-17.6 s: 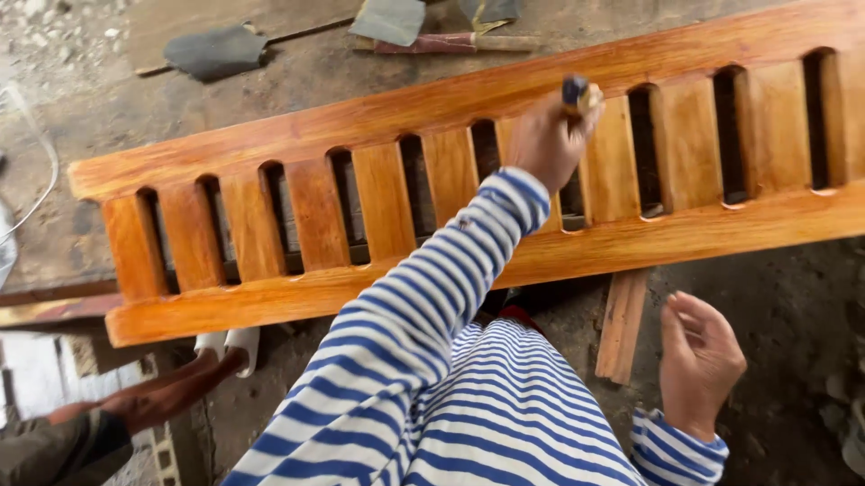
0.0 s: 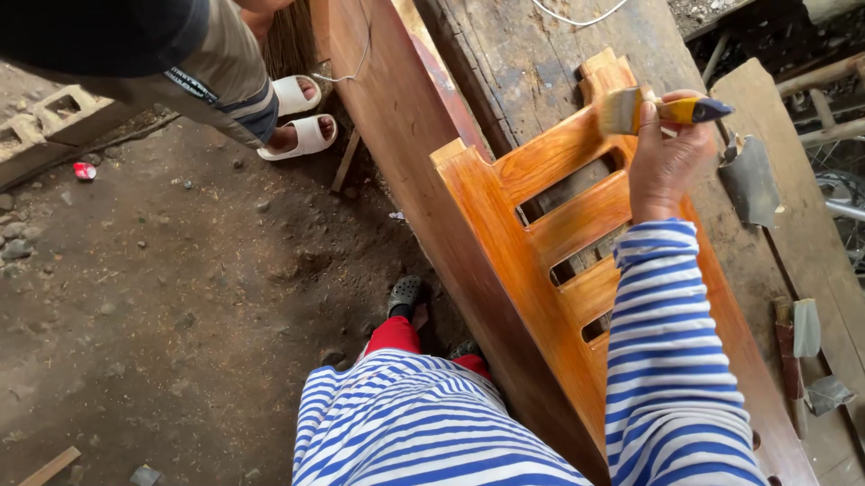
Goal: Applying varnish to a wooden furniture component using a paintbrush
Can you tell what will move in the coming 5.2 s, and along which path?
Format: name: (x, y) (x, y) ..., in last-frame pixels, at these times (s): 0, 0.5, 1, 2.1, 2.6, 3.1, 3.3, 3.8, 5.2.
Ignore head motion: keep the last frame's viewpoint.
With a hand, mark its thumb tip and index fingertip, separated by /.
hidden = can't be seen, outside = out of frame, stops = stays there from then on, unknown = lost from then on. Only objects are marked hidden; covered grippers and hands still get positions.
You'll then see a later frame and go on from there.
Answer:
paintbrush with yellow and dark blue handle: (658, 112) (542, 236) (625, 372) (504, 243) (529, 282) (546, 227) (564, 227) (483, 193) (611, 481)
right hand: (649, 104)/(662, 102) (541, 228)/(555, 233) (614, 357)/(630, 365) (597, 461)/(601, 457) (586, 460)/(586, 456) (574, 455)/(574, 450) (570, 451)/(570, 446) (581, 459)/(581, 453) outside

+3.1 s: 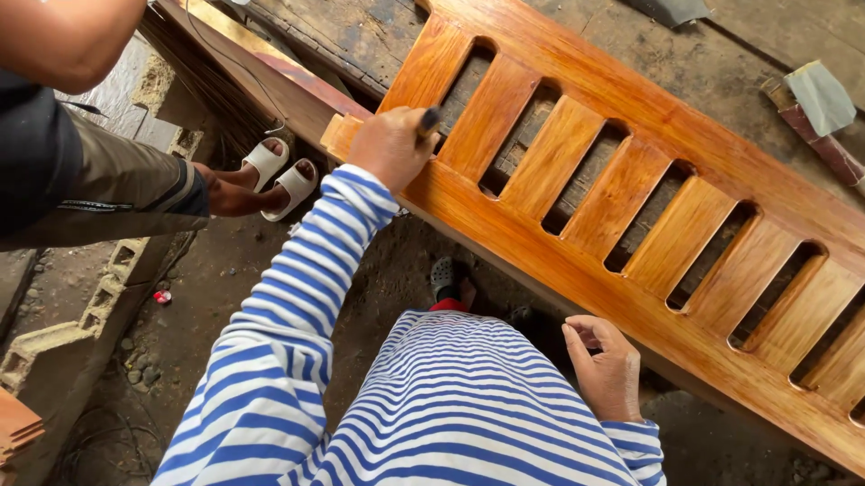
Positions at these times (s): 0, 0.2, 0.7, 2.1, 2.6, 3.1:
paintbrush with yellow and dark blue handle: (423, 128) (442, 119) (349, 130) (632, 340) (559, 281) (722, 360)
left hand: (429, 129)/(425, 129) (438, 136)/(437, 144) (370, 125)/(367, 118) (642, 343)/(651, 329) (576, 271)/(575, 273) (735, 362)/(751, 352)
right hand: (567, 328)/(566, 324) (563, 327)/(562, 322) (578, 330)/(577, 324) (683, 441)/(680, 434) (677, 454)/(673, 447) (668, 473)/(666, 466)

